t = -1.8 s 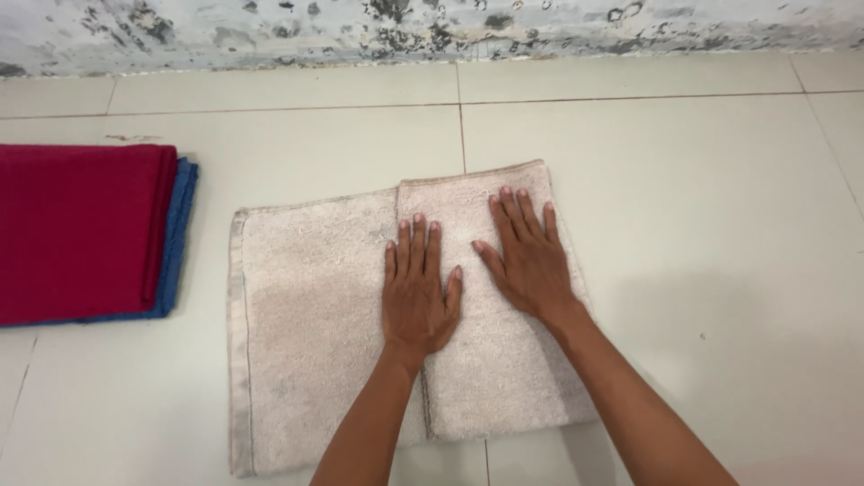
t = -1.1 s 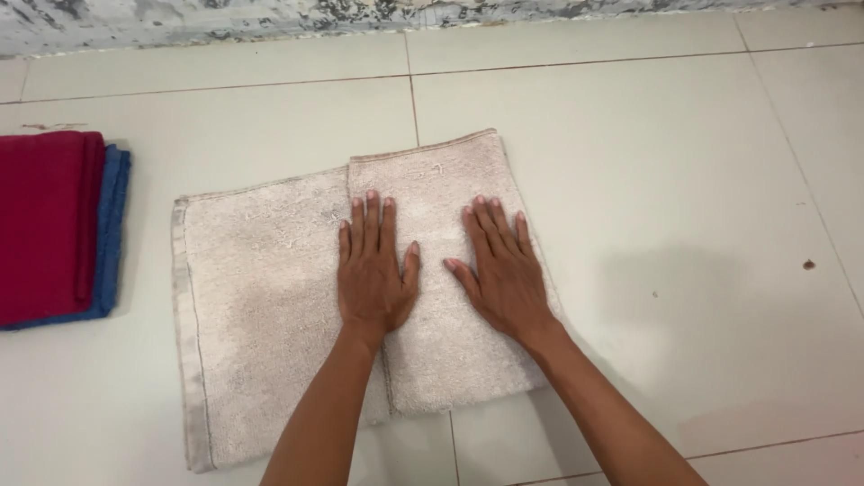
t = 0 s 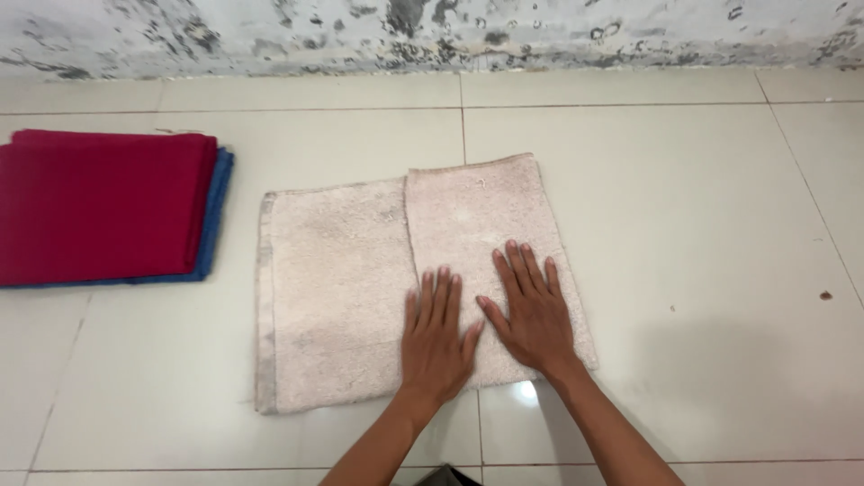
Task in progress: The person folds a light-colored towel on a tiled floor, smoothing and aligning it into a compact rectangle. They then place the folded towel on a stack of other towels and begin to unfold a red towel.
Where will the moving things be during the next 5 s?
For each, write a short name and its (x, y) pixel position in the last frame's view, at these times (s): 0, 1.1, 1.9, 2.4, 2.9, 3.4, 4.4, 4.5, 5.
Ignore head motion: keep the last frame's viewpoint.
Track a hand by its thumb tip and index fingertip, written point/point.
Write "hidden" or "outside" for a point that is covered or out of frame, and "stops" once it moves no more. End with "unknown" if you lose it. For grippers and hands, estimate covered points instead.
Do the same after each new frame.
light beige towel: (419, 281) (415, 285) (416, 284) (412, 283) (399, 291) (412, 284) stops
left hand: (483, 318)/(458, 271) (302, 361)/(280, 370) (286, 356)/(266, 375) (272, 361)/(256, 378) (372, 332)/(362, 325) (432, 312)/(426, 326) (455, 330)/(439, 352) (448, 312)/(433, 339) (437, 255)/(420, 262)
right hand: (482, 299)/(498, 250) (422, 357)/(420, 296) (578, 378)/(575, 353) (575, 380)/(581, 360) (565, 302)/(578, 305) (564, 291)/(566, 297) (565, 294)/(579, 297) (567, 274)/(582, 274) (544, 227)/(546, 250)

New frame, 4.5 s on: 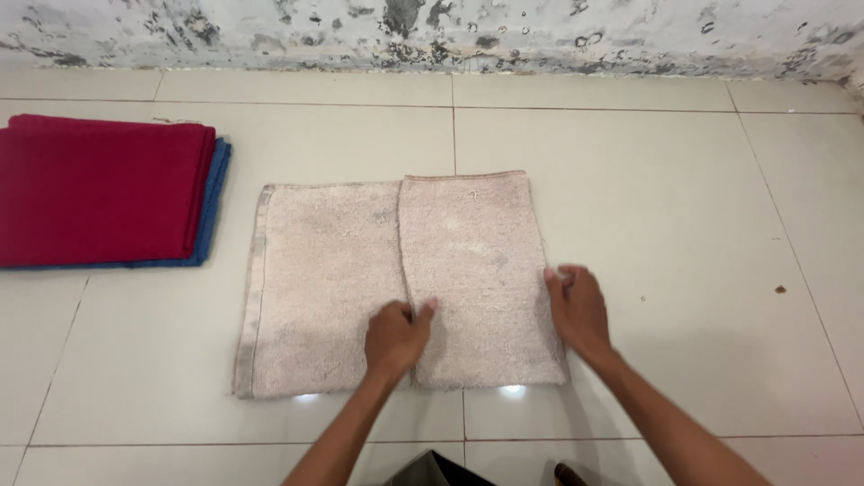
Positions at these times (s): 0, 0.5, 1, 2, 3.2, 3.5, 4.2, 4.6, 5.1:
light beige towel: (402, 281) (404, 279) (403, 280) (403, 281) (403, 281) (403, 281) (404, 286) (417, 281) (413, 267)
left hand: (434, 306)/(420, 333) (425, 252)/(408, 258) (430, 243)/(412, 255) (443, 203)/(431, 176) (297, 303)/(262, 275) (272, 342)/(218, 335) (271, 291)/(276, 305) (295, 237)/(282, 251) (287, 166)/(284, 168)
right hand: (548, 272)/(563, 273) (528, 227)/(529, 249) (521, 208)/(540, 214) (487, 204)/(502, 172) (451, 287)/(457, 246) (450, 288)/(457, 248) (273, 346)/(278, 287) (296, 379)/(290, 340) (312, 362)/(312, 356)

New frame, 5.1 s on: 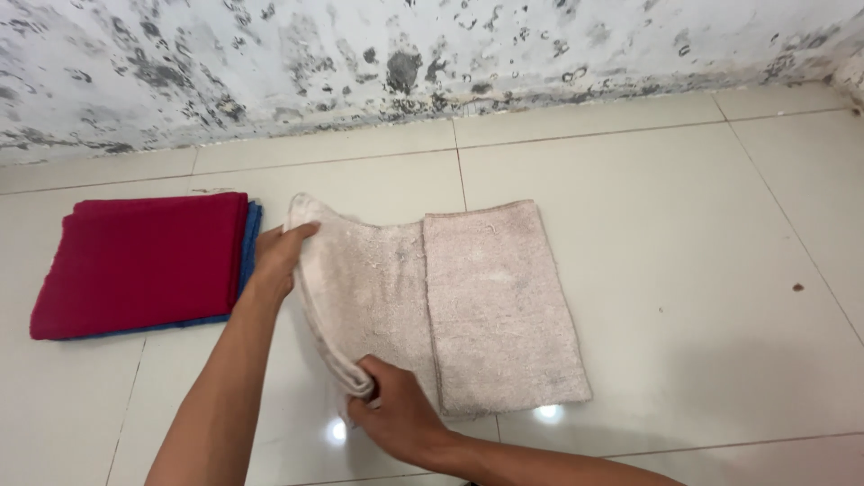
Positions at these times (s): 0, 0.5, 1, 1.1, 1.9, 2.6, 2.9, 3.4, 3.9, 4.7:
light beige towel: (435, 308) (500, 310) (505, 312) (506, 311) (500, 311) (499, 312) (499, 312) (499, 312) (499, 316) (559, 206)
left hand: (316, 226)/(313, 228) (534, 197)/(517, 171) (480, 275)/(467, 241) (475, 285)/(458, 248) (490, 290)/(462, 248) (493, 300)/(477, 261) (494, 317)/(461, 277) (529, 372)/(498, 329) (527, 301)/(567, 276) (422, 207)/(439, 187)
right hand: (349, 404)/(349, 398) (539, 385)/(531, 353) (564, 353)/(562, 365) (570, 358)/(575, 375) (528, 217)/(538, 225) (503, 285)/(512, 251) (509, 309)/(517, 268) (540, 339)/(594, 306) (560, 368)/(577, 360) (650, 233)/(653, 202)

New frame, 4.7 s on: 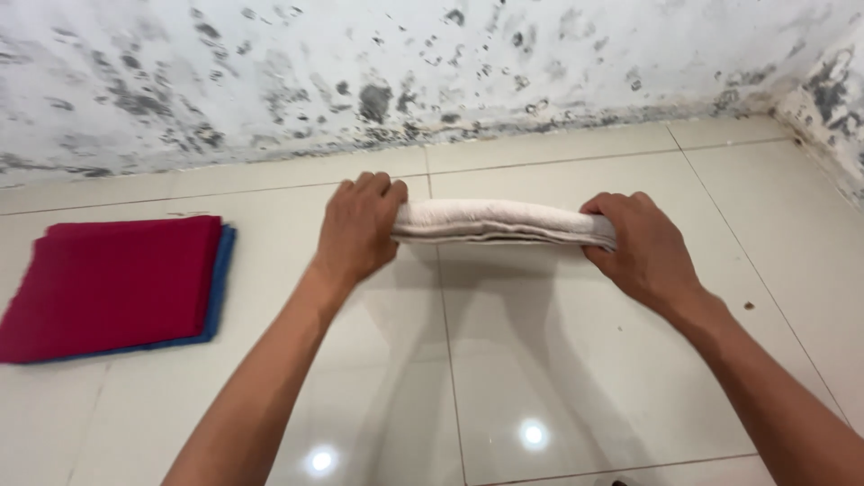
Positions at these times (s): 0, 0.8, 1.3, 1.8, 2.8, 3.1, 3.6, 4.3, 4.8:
light beige towel: (499, 224) (465, 298) (451, 301) stops
left hand: (380, 226)/(395, 207) (388, 368)/(397, 328) (402, 383)/(397, 358) (449, 302)/(422, 267) (431, 311)/(406, 276) (430, 311)/(405, 274) (439, 297)/(414, 258) (419, 276)/(399, 246) (384, 299)/(351, 270)
right hand: (589, 250)/(592, 221) (553, 355)/(526, 316) (573, 355)/(537, 312) (476, 313)/(478, 273) (463, 303)/(480, 265) (490, 276)/(508, 239) (494, 283)/(511, 249) stops

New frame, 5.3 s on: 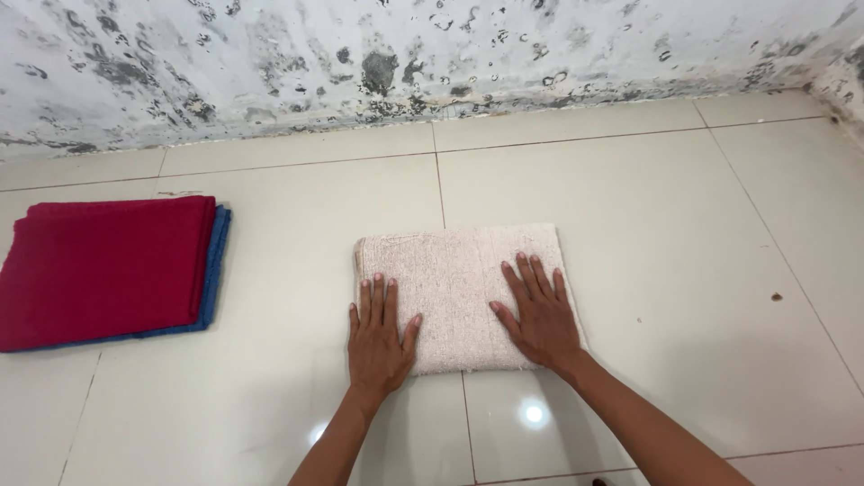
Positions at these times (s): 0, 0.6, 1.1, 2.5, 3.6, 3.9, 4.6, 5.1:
light beige towel: (463, 298) (463, 298) (434, 327) (391, 342) (387, 371) (386, 373) (380, 370) (377, 377)
left hand: (415, 318)/(389, 281) (402, 324)/(337, 307) (356, 342)/(320, 353) (361, 358)/(336, 319) (295, 386)/(296, 400) (300, 417)/(294, 408) (297, 386)/(285, 393) (284, 387)/(256, 382)
right hand: (495, 307)/(508, 264) (534, 300)/(579, 282) (507, 322)/(544, 311) (433, 343)/(452, 296) (453, 343)/(477, 334) (455, 336)/(475, 321) (451, 350)/(471, 326) (449, 350)/(467, 319)

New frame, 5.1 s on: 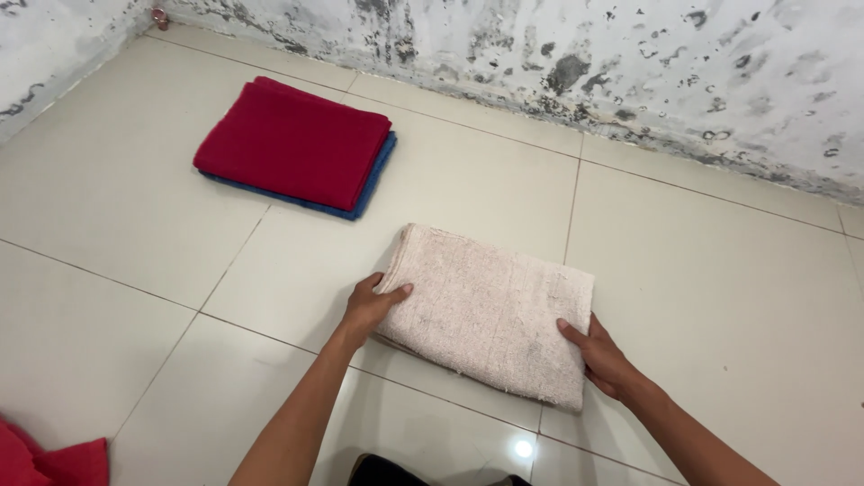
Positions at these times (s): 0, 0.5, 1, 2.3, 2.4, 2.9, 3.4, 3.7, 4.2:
light beige towel: (486, 316) (448, 260) (443, 300) (499, 175) (504, 164) (462, 287) (461, 283) (467, 237) (468, 242)
left hand: (412, 288)/(381, 277) (359, 222)/(350, 215) (365, 287)/(348, 297) (364, 135)/(368, 149) (372, 137)/(370, 149) (378, 281)/(359, 298) (406, 222)/(382, 244) (401, 187)/(392, 187) (359, 270)/(379, 254)
right hand: (559, 322)/(574, 308) (533, 268)/(547, 254) (514, 313)/(534, 318) (629, 164)/(621, 168) (634, 162)/(628, 163) (541, 291)/(560, 296) (539, 245)/(553, 262) (548, 205)/(558, 214) (567, 299)/(568, 270)

